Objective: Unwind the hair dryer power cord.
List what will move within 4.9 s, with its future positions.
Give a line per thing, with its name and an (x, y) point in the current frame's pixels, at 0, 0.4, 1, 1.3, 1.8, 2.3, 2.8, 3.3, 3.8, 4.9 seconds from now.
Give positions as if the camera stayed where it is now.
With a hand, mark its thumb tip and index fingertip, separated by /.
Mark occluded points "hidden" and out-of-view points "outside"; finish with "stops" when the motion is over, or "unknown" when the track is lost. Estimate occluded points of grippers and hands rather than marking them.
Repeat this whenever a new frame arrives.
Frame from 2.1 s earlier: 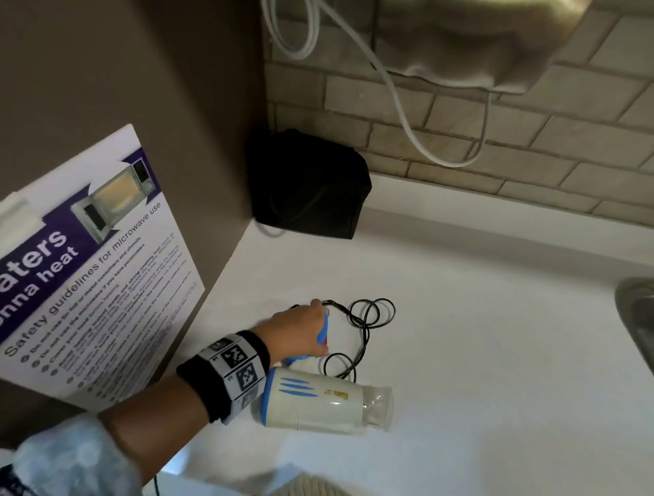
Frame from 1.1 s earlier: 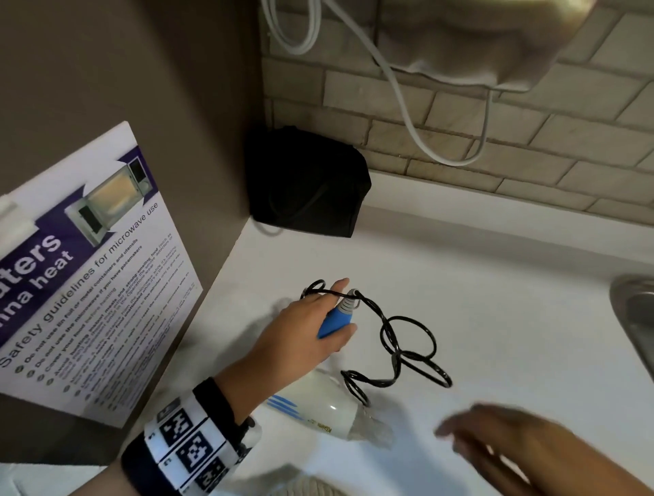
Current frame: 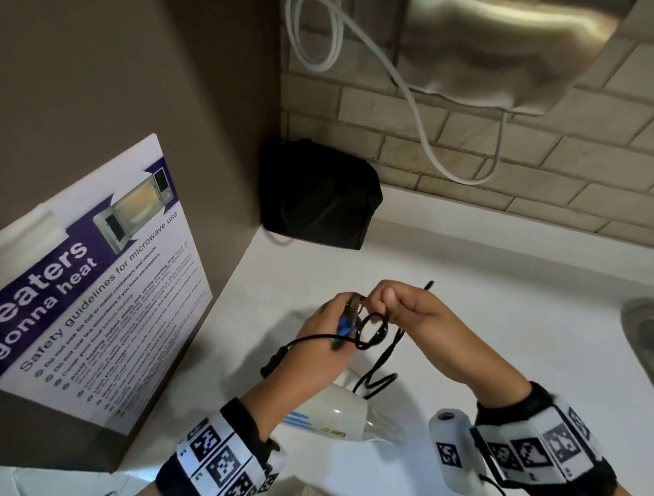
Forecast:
white and blue hair dryer: (322, 409) (324, 407) (315, 418) (315, 417) (310, 429) (313, 435) (316, 442) (317, 450) (313, 443) (310, 435)
black power cord: (383, 346) (406, 346) (366, 316) (369, 292) (378, 303) (385, 342) (390, 374) (402, 359) (374, 358) (379, 312)
left hand: (363, 328)/(371, 307) (359, 323)/(369, 296) (340, 297)/(345, 317) (329, 294)/(344, 306) (324, 299)/(345, 302) (351, 303)/(376, 303) (346, 313)/(349, 316) (339, 311)/(355, 331) (303, 289)/(307, 318) (247, 318)/(251, 321)
right hand: (379, 287)/(379, 317) (393, 328)/(418, 337) (430, 308)/(412, 308) (424, 345)/(395, 350) (400, 336)/(383, 343) (402, 296)/(382, 289) (355, 319)/(336, 307) (345, 305)/(352, 323) (363, 304)/(381, 325) (392, 315)/(393, 330)

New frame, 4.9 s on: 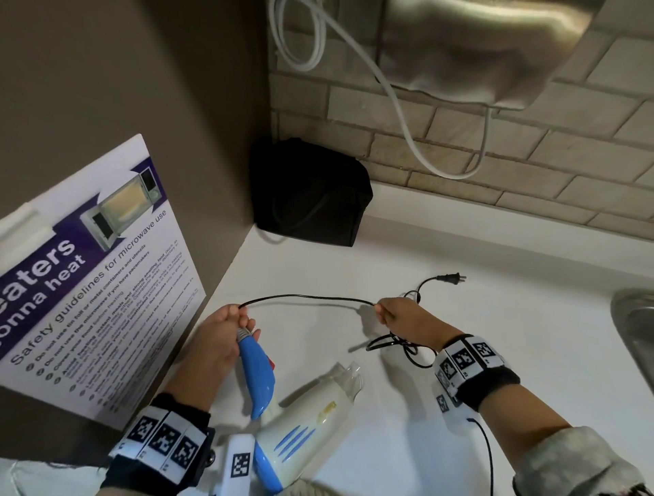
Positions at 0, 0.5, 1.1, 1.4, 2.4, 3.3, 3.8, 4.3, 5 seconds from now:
black power cord: (370, 307) (379, 335) (348, 344) (339, 305) (330, 284) (308, 359) (321, 316) (316, 300) (314, 295)
left hand: (239, 315)/(243, 317) (244, 323)/(249, 320) (339, 310)/(351, 297) (311, 282)/(319, 298) (259, 257)/(277, 262) (281, 305)/(301, 311) (261, 303)/(276, 317) (242, 307)/(252, 316) (234, 315)/(239, 322)
right hand: (384, 309)/(384, 324) (373, 307)/(371, 330) (351, 309)/(353, 319) (378, 298)/(366, 309) (405, 318)/(400, 332) (298, 303)/(281, 286) (342, 306)/(331, 313) (352, 310)/(341, 316) (360, 299)/(350, 305)

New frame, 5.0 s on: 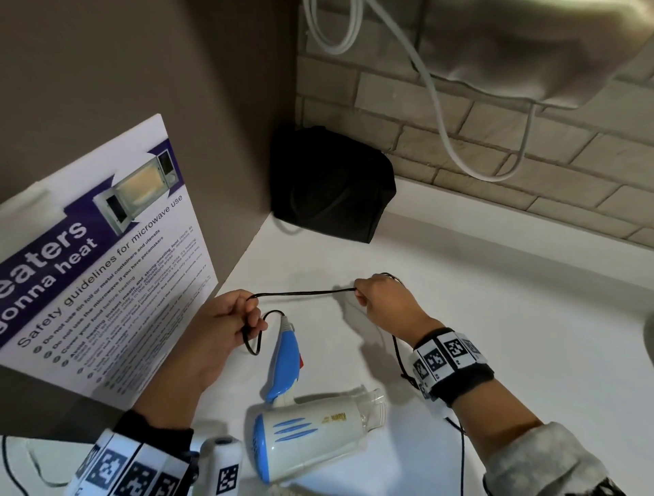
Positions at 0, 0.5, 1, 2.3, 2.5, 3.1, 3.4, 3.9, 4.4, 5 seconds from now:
black power cord: (327, 292) (336, 294) (350, 295) (344, 304) (334, 309) (311, 279) (304, 284) (310, 288) (321, 295) (340, 280)
left hand: (245, 307)/(250, 315) (234, 329)/(240, 329) (239, 333)/(258, 308) (284, 260)/(299, 280) (300, 276)/(314, 293) (275, 268)/(293, 287) (236, 269)/(255, 280) (220, 281)/(235, 291) (226, 289)/(233, 299) (239, 305)/(257, 319)
right hand: (374, 300)/(364, 305) (390, 293)/(386, 302) (405, 297)/(393, 307) (394, 314)/(379, 319) (381, 288)/(361, 262) (332, 284)/(320, 305) (358, 303)/(352, 318) (389, 301)/(391, 312) (407, 303)/(408, 316) (428, 303)/(416, 305)

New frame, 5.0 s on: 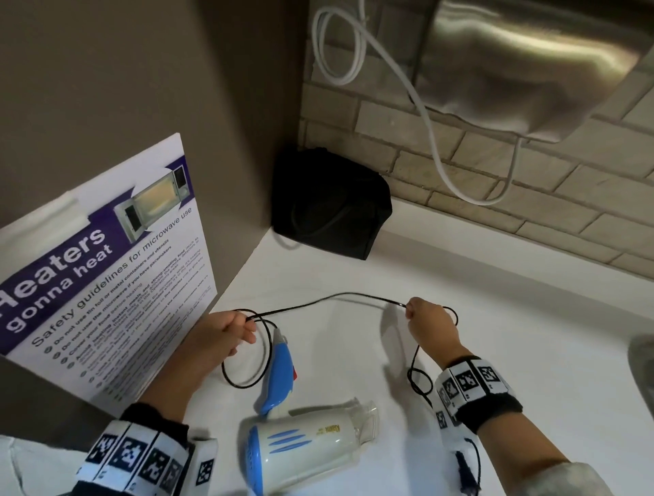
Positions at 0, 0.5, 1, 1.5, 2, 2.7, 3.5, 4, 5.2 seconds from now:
black power cord: (337, 295) (346, 306) (345, 308) (316, 292) (319, 309) (254, 345) (345, 282) (337, 283) (343, 298)
left hand: (238, 316)/(255, 330) (326, 315)/(316, 283) (315, 320)/(329, 328) (253, 290)/(263, 299) (250, 304)/(258, 322) (362, 326)/(371, 322) (305, 255)/(319, 264) (307, 273)/(324, 274) (339, 317)/(359, 285)
right hand: (422, 320)/(410, 321) (392, 312)/(371, 312) (382, 321)/(366, 325) (393, 319)/(385, 324) (398, 317)/(389, 332) (371, 314)/(376, 332) (391, 333)/(385, 334) (378, 339)/(365, 319) (360, 325)/(341, 300)

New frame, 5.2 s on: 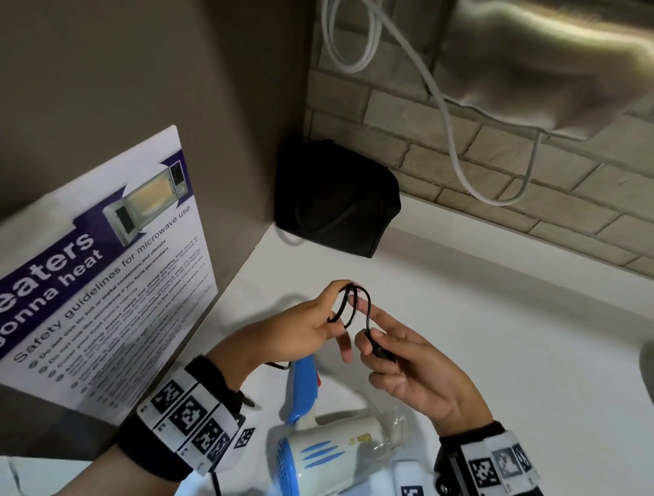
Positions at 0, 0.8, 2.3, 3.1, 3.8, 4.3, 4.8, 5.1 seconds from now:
black power cord: (349, 304) (340, 311) (375, 329) (366, 290) (343, 277) (332, 278) (357, 266) (376, 285)
left hand: (345, 323)/(367, 289) (323, 282)/(325, 292) (354, 323)/(355, 338) (340, 296)/(352, 312) (297, 264)/(314, 287) (253, 256)/(270, 273) (316, 273)/(319, 283) (337, 297)/(343, 298)
right hand: (368, 334)/(348, 305) (385, 335)/(365, 307) (392, 305)/(391, 290) (389, 298)/(370, 283) (401, 306)/(384, 312) (426, 316)/(420, 333) (439, 330)/(436, 337) (437, 342)/(441, 345)

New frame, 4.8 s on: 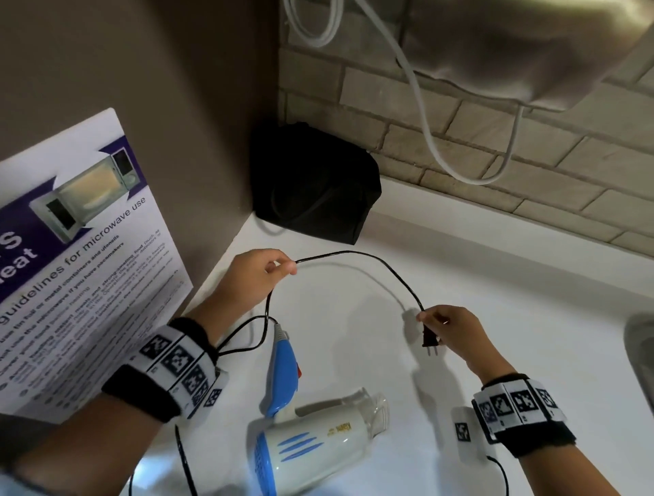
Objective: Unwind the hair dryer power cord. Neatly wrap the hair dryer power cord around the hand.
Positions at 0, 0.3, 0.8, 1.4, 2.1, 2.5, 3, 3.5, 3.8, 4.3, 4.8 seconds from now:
white and blue hair dryer: (312, 443) (312, 443) (312, 443) (306, 450) (288, 437) (277, 443) (269, 456) (259, 441) (254, 448) (258, 430) (239, 408)
black power cord: (332, 254) (355, 272) (297, 305) (297, 305) (297, 305) (303, 294) (336, 300) (331, 298) (279, 277) (342, 289) (293, 305)
left hand: (292, 263)/(295, 273) (317, 286)/(323, 287) (260, 288)/(275, 293) (235, 371)/(247, 379) (324, 337)/(317, 321) (342, 315)/(341, 344) (333, 314)/(366, 310) (287, 305)/(330, 290) (299, 296)/(327, 239) (281, 255)/(295, 178) (185, 170)/(263, 172)
right hand: (423, 315)/(420, 322) (421, 327)/(425, 330) (428, 329)/(437, 313) (271, 399)/(262, 356) (306, 374)/(315, 338) (347, 324)/(307, 290) (340, 293)/(337, 304) (360, 327)/(337, 337) (367, 328)/(320, 313) (296, 315)/(277, 307) (323, 324)/(314, 323)

